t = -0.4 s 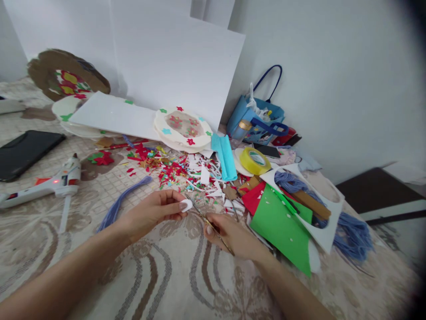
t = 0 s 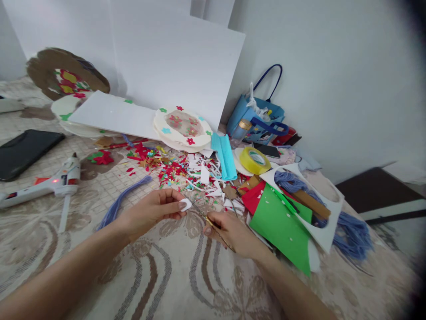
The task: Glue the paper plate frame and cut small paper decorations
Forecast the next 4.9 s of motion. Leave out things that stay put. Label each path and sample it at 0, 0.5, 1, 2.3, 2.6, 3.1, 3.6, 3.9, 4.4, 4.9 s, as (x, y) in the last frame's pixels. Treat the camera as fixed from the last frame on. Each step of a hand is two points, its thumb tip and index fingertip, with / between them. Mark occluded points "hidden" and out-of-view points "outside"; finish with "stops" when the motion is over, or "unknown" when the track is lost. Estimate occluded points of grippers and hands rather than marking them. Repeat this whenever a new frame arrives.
gold-handled scissors: (210, 222) (210, 219) (209, 222) (208, 219) (208, 223) (207, 223) (210, 213) (209, 216) (207, 216) (208, 221)
left hand: (189, 204)/(186, 206) (188, 203)/(188, 201) (190, 205)/(186, 205) (189, 203)/(187, 203) (190, 204)/(186, 204) (191, 203)/(185, 205) (188, 201)/(188, 194) (187, 200)/(185, 199) stops
right hand: (198, 230)/(216, 237) (202, 224)/(209, 231) (199, 227)/(213, 234) (201, 225)/(212, 234) (199, 227)/(212, 237) (198, 225)/(212, 239) (202, 218)/(212, 231) (203, 220)/(207, 232) (200, 221)/(210, 233) (198, 224)/(210, 233)

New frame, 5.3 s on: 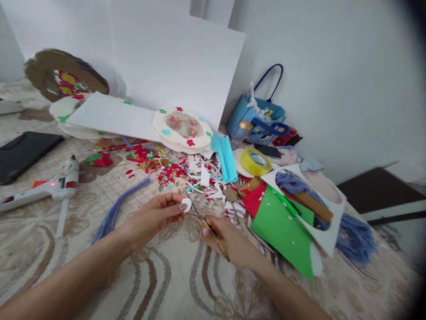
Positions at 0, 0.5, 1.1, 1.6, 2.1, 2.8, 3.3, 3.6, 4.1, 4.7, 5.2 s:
right hand: (197, 230)/(210, 239) (195, 229)/(210, 242) (201, 230)/(214, 239) (198, 234)/(213, 242) (197, 230)/(215, 243) (202, 233)/(217, 241) (203, 237)/(221, 242) (201, 235)/(221, 241) (206, 232)/(219, 238) (203, 236)/(219, 241) (201, 237)/(219, 241)

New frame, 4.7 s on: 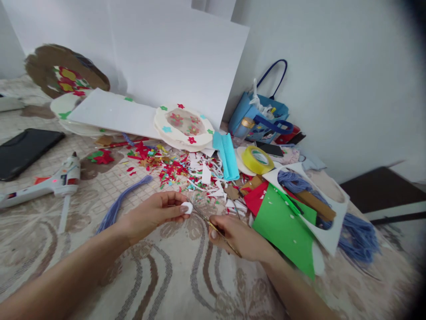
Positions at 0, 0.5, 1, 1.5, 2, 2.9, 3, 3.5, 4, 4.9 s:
gold-handled scissors: (214, 227) (214, 226) (213, 211) (214, 215) (212, 224) (212, 226) stops
left hand: (193, 210)/(189, 208) (190, 208)/(188, 208) (189, 205)/(185, 205) (190, 204)/(190, 198) (192, 206)/(190, 207) (191, 209)/(189, 208) (191, 209)/(189, 209) (191, 208)/(188, 208) (191, 207)/(188, 209) (193, 211)/(189, 214)
right hand: (204, 234)/(220, 239) (202, 235)/(220, 239) (207, 217)/(216, 228) (209, 228)/(210, 230) (204, 236)/(215, 242) (204, 238)/(219, 243) (205, 243)/(218, 244) (203, 238)/(219, 245) (206, 234)/(217, 244) (206, 244)/(219, 246)

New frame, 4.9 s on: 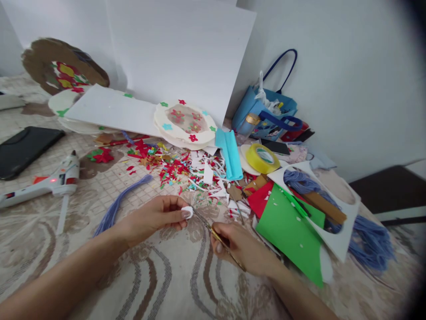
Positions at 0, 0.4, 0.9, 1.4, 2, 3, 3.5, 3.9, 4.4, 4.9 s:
gold-handled scissors: (214, 233) (214, 234) (215, 232) (216, 233) (214, 234) (214, 235) (214, 236) (215, 236) (220, 224) (216, 232)
right hand: (206, 248)/(221, 250) (205, 250)/(220, 251) (206, 239)/(220, 250) (211, 248)/(220, 250) (207, 252)/(221, 253) (208, 252)/(221, 253) (207, 253)/(222, 254) (205, 251)/(219, 254) (214, 232)/(226, 241) (210, 248)/(220, 248)

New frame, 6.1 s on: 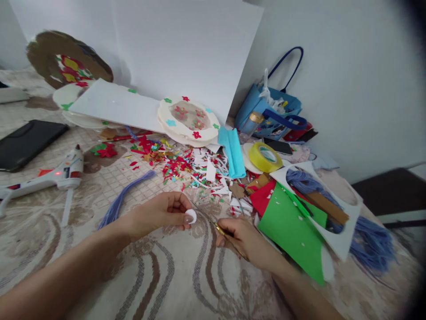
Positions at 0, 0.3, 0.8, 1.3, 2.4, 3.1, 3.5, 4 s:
small white paper circle: (191, 216) (191, 213) (191, 209) (191, 213) (193, 210) (195, 206) (199, 213) (207, 226)
gold-handled scissors: (220, 229) (221, 229) (218, 231) (218, 231) (229, 209) (231, 206) (230, 208) (222, 215)
left hand: (196, 219)/(191, 214) (196, 213)/(194, 212) (194, 214)/(195, 207) (194, 220)/(195, 209) (196, 218)/(197, 210) (197, 214)/(197, 204) (197, 214)/(200, 215) (194, 230)/(212, 226)
right hand: (211, 238)/(223, 246) (215, 241)/(224, 244) (211, 242)/(224, 247) (209, 245)/(225, 249) (220, 214)/(233, 222) (224, 211)/(231, 220) (223, 215)/(222, 225) (212, 229)/(212, 228)

